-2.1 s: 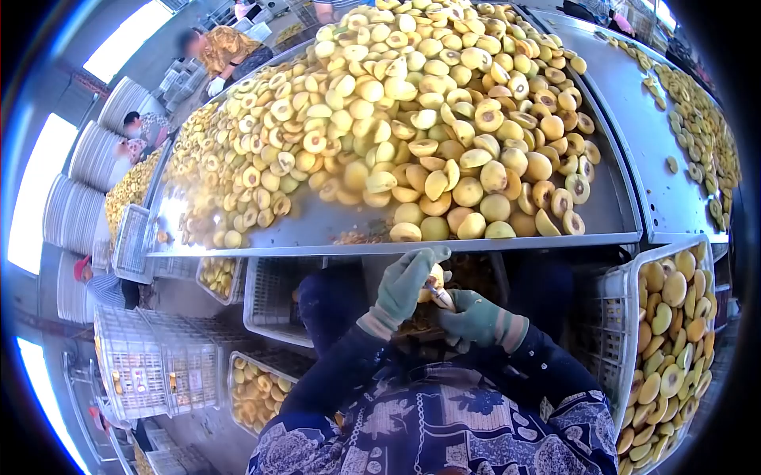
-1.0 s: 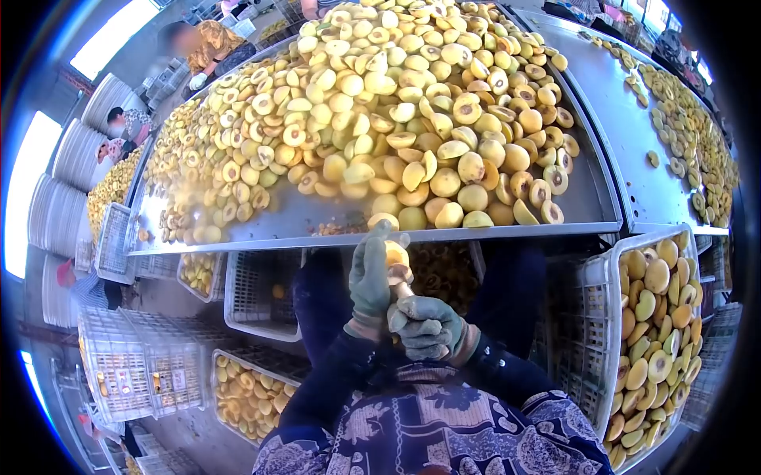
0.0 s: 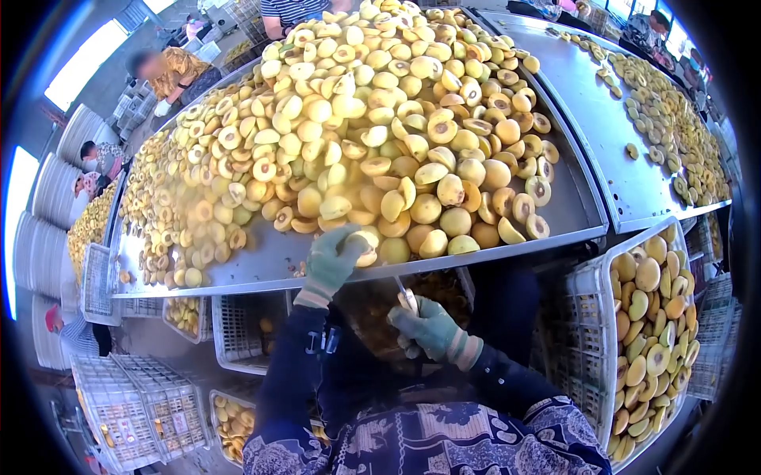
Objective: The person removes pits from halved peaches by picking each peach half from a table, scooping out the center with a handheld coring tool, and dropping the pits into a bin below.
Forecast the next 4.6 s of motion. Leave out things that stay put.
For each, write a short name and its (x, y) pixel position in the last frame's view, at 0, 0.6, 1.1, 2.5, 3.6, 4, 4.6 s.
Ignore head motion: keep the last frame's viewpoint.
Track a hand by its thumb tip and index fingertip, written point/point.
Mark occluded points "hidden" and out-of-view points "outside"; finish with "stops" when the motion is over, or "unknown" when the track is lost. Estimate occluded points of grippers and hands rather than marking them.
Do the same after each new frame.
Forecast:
metal loop coring tool: (405, 298) (410, 315) (410, 322) (409, 330) (404, 295) (401, 298) (419, 311)
yellow peach half: (361, 248) (390, 305) (402, 317) (403, 313) hidden hidden hidden
yellow peach half: (334, 222) (334, 222) (334, 222) (334, 222) (336, 211) (385, 274) (412, 297)
left hand: (357, 242)/(356, 231) (362, 280)/(380, 262) (374, 288)/(391, 271) (377, 285)/(392, 267) (336, 210)/(335, 191) (369, 264)/(379, 248) (384, 294)/(396, 259)
right hand: (392, 313)/(395, 316) (401, 329)/(404, 315) (403, 339)/(402, 320) (408, 345)/(403, 370) (395, 310)/(397, 312) (387, 314)/(386, 309) (411, 331)/(419, 320)

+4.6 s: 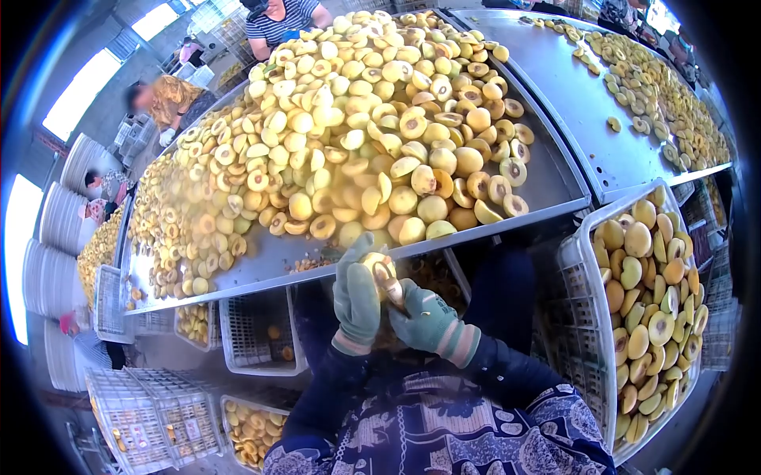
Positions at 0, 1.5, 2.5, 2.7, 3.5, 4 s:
metal loop coring tool: (392, 289) (404, 308) (392, 304) (389, 306) (391, 275) (391, 264)
yellow peach half: (378, 272) (389, 297) (388, 290) (385, 289) hidden hidden
left hand: (349, 268)/(364, 240) (382, 273)/(392, 268) (371, 264)/(389, 261) (365, 267)/(377, 259) (272, 266)/(266, 259) (338, 238)/(320, 205)
right hand: (386, 308)/(394, 298) (398, 333)/(391, 334) (395, 317)/(392, 337) (392, 319)/(379, 337) (378, 284)/(375, 293) (376, 271)/(375, 279)

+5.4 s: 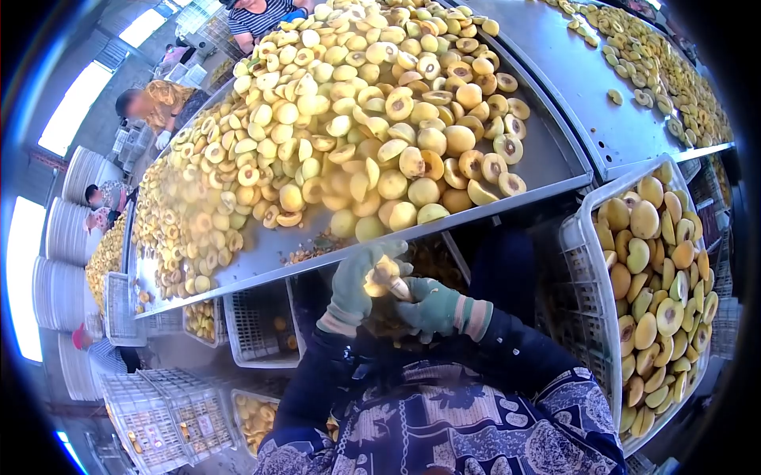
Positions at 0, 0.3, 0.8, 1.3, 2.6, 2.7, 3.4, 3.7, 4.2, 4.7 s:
metal loop coring tool: (397, 286) (393, 288) (385, 294) (388, 293) (371, 286) (387, 277) (390, 275) (384, 281) (380, 259) (395, 273)
yellow peach half: (382, 277) (379, 276) (375, 278) (376, 279) (307, 282) (267, 291) hidden hidden hidden hidden
yellow peach half: (342, 223) (342, 223) (342, 223) (342, 223) (342, 223) (342, 223) (340, 221) (341, 220) (357, 248) (376, 264)
left hand: (370, 249)/(392, 248) (362, 253)/(381, 242) (353, 261)/(369, 250) (359, 258)/(370, 246) (288, 271)/(295, 259) (248, 278)/(251, 270) (347, 229)/(334, 209) (348, 234)/(335, 209) (331, 237)/(359, 226) (352, 245)/(376, 238)
right hand: (390, 309)/(386, 302) (382, 308)/(382, 308) (378, 319)/(384, 327) (385, 308)/(390, 304) (367, 307)/(365, 321) (378, 297)/(378, 301) (378, 290)/(383, 297) (374, 295)/(378, 303) (373, 278)/(385, 278) (397, 297)/(404, 278)

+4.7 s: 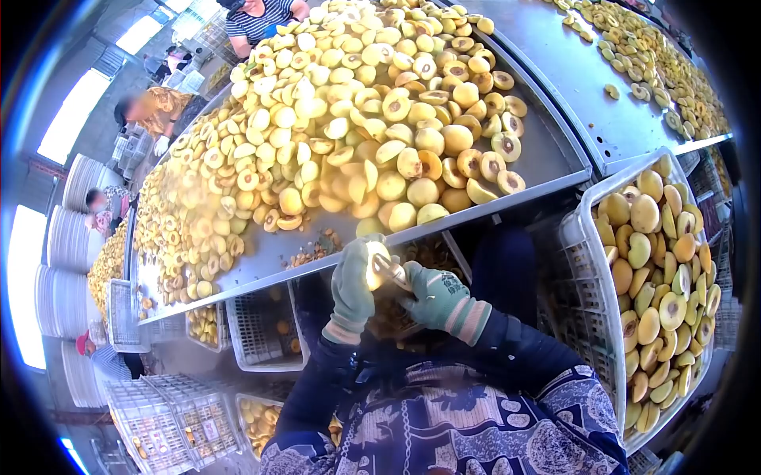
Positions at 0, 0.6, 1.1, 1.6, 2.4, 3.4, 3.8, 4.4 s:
metal loop coring tool: (396, 274) (401, 273) (399, 275) (386, 289) (385, 301) (377, 304) (381, 283) (402, 278)
yellow peach half: (376, 265) (383, 261) (378, 267) (368, 275) (377, 284) (369, 282) (313, 279) hidden
left hand: (351, 247)/(375, 240) (364, 245)/(382, 239) (351, 241)/(379, 237) (340, 260)/(359, 242) (354, 260)/(370, 247) (356, 263)/(353, 253) (293, 263)/(298, 251) (368, 195)/(354, 171)
right hand: (398, 298)/(405, 278) (391, 290)/(398, 279) (401, 299)/(410, 279) (379, 306)/(386, 297) (374, 323)/(379, 324) (377, 322)/(370, 339) (378, 299)/(368, 319) (394, 290)/(394, 294)

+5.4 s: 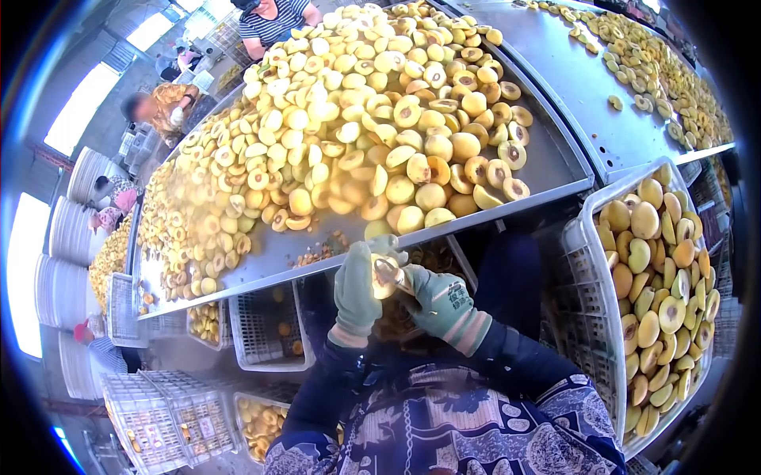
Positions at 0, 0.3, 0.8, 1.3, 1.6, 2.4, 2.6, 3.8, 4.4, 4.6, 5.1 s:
metal loop coring tool: (398, 279) (405, 289) (397, 298) (401, 278) (397, 273) (406, 236) (403, 243) (400, 292) (394, 299) (396, 301) (388, 304)
yellow peach half: hidden hidden hidden hidden hidden (382, 266) (385, 279) (382, 280) (382, 288) (378, 291) (385, 284)
left hand: (361, 250)/(388, 244) (374, 243)/(400, 253) (368, 255)/(391, 249) (265, 271)/(263, 267) (350, 229)/(342, 218) (378, 258)/(367, 224) (368, 248)/(373, 235) (358, 268)/(362, 245) (361, 261)/(377, 251) (362, 263)/(387, 254) (367, 265)/(376, 253)
right hand: (401, 298)/(398, 276) (407, 308)/(405, 289) (386, 317)/(384, 316) (392, 297)/(392, 299) (388, 284)/(389, 287) (393, 240)/(381, 254) (382, 256)/(380, 260) (403, 315)/(404, 292) (388, 320)/(386, 310) (388, 323)/(387, 319) (389, 323)/(379, 341)

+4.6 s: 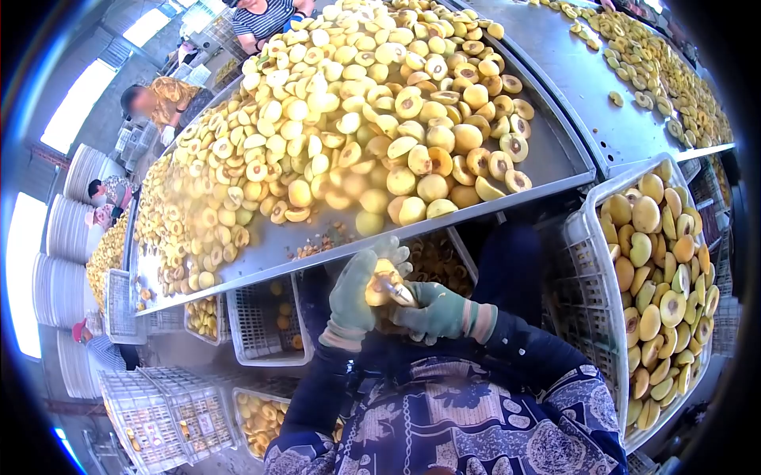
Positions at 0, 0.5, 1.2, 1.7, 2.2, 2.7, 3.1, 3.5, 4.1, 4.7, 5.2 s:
metal loop coring tool: (400, 292) (392, 295) (407, 271) (410, 261) (404, 266) (409, 282) (404, 287) (406, 288) (399, 290) (405, 257) (394, 256)
greenish-yellow peach half: (370, 222) (370, 222) (370, 222) (347, 212) (386, 258) (392, 271) (393, 280) (395, 273) (394, 271) hidden hidden
left hand: (365, 254)/(391, 245) (370, 255)/(379, 243) (318, 237)/(306, 232) (341, 207)/(349, 195) (365, 236)/(384, 222) (373, 248)/(390, 239) (380, 254)/(396, 251) (374, 253)/(390, 242) (381, 250)/(386, 238) (258, 256)/(241, 257) (339, 198)/(335, 190)
right hand: (392, 314)/(391, 311) (393, 314)/(384, 333) (397, 291)/(399, 296) (398, 279)/(399, 283) (391, 280)/(390, 269) (401, 301)/(404, 294) (401, 308)/(406, 295) (394, 305)/(393, 299) (399, 302)/(390, 323) (395, 265)/(390, 275) (382, 271)/(383, 277)

